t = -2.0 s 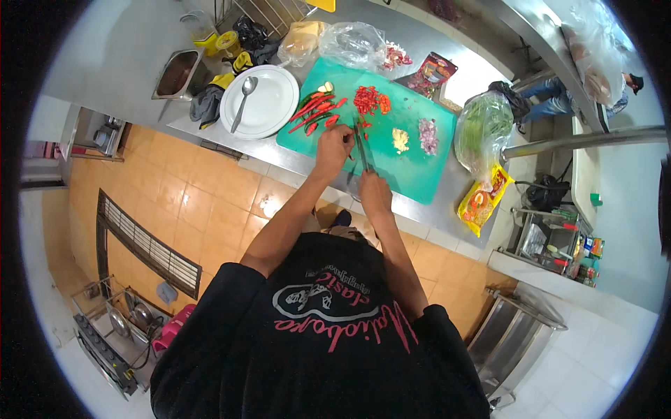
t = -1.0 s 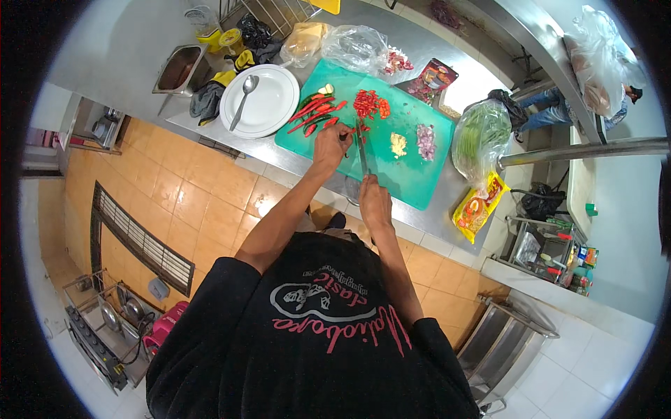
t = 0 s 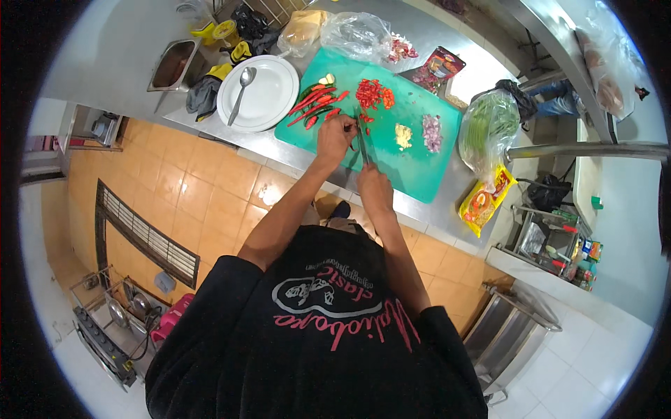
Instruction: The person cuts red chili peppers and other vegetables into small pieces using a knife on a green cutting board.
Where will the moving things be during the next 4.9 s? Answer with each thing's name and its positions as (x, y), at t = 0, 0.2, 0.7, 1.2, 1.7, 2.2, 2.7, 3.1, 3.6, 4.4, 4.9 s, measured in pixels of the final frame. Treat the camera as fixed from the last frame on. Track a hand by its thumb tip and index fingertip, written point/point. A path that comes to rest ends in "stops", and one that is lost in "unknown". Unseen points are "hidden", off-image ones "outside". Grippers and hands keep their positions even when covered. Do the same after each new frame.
kitchen knife: (362, 141) (361, 133) (363, 146) (369, 144) (375, 142) (365, 148) (363, 137) (363, 140) (368, 139) (363, 148) (361, 130)

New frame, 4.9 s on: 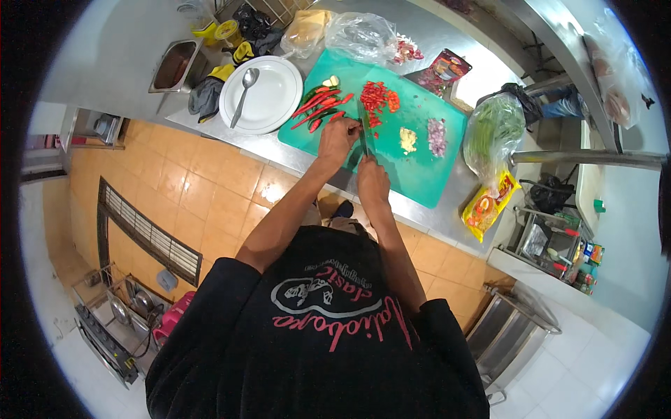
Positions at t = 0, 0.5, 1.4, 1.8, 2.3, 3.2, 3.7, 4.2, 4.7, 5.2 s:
kitchen knife: (365, 133) (366, 147) (371, 146) (368, 149) (366, 146) (365, 139) (372, 137) (373, 149) (368, 150) (366, 152)
right hand: (364, 157)/(367, 165) (365, 168)/(367, 175) (374, 170)/(376, 179) (370, 172)/(372, 182) (366, 167)/(368, 177) (365, 165)/(369, 171) (375, 162)/(376, 171) (374, 173)/(376, 183) (371, 173)/(374, 183) (369, 175)/(372, 184)

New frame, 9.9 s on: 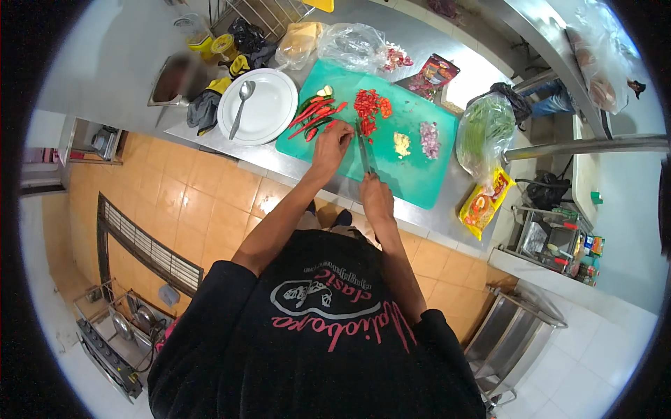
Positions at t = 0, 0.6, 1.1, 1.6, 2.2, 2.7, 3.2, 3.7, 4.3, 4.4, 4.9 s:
kitchen knife: (364, 151) (363, 157) (359, 158) (360, 157) (382, 154) (380, 141) (381, 139) (384, 134) (389, 126) (389, 126) (388, 133)
left hand: (348, 135)/(349, 126) (346, 137)/(345, 124) (347, 133)/(343, 124) (350, 133)/(344, 124) (352, 134)/(353, 126) (364, 142)/(359, 125) (364, 140)/(360, 128) (363, 143)/(359, 130) (364, 141)/(360, 128) (366, 142)/(360, 128) (365, 129)/(361, 121)
right hand: (365, 173)/(368, 181) (366, 179)/(369, 188) (363, 182)/(366, 190) (362, 178)/(364, 186) (381, 176)/(379, 187) (378, 163)/(378, 174) (379, 160)/(380, 172) (383, 153)/(382, 166) (387, 146)/(387, 157) (387, 147)/(387, 158) (387, 153)/(387, 165)

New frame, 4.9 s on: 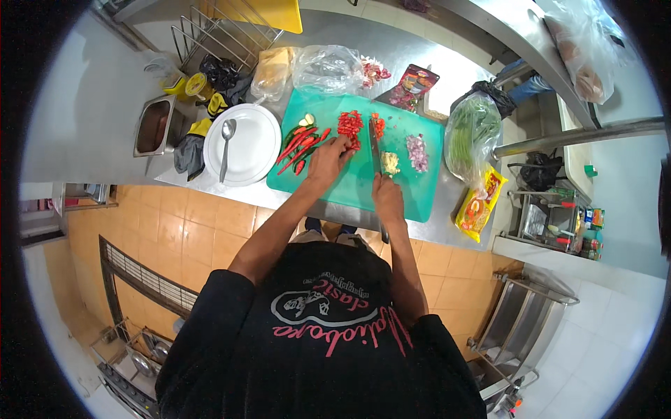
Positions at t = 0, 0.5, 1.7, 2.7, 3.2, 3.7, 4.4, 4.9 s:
kitchen knife: (375, 151) (369, 149) (356, 163) (364, 162) (358, 168) (356, 165) (350, 162) (370, 164)
red chili pepper: hidden hidden (295, 152) (295, 152) (295, 152) (300, 150) (312, 156) (333, 171)
left hand: (352, 151)/(347, 144) (350, 150)/(345, 138) (339, 154)/(334, 148) (303, 134)/(307, 129) (296, 143)/(296, 138) (299, 141)/(296, 133) (312, 150)/(311, 144) (329, 174)/(338, 162)
right hand: (377, 172)/(379, 182) (371, 170)/(373, 180) (367, 186)/(372, 192) (369, 184)/(371, 190) (365, 190)/(368, 197) (364, 188)/(368, 195) (359, 183)/(364, 191) (374, 187)/(377, 194)

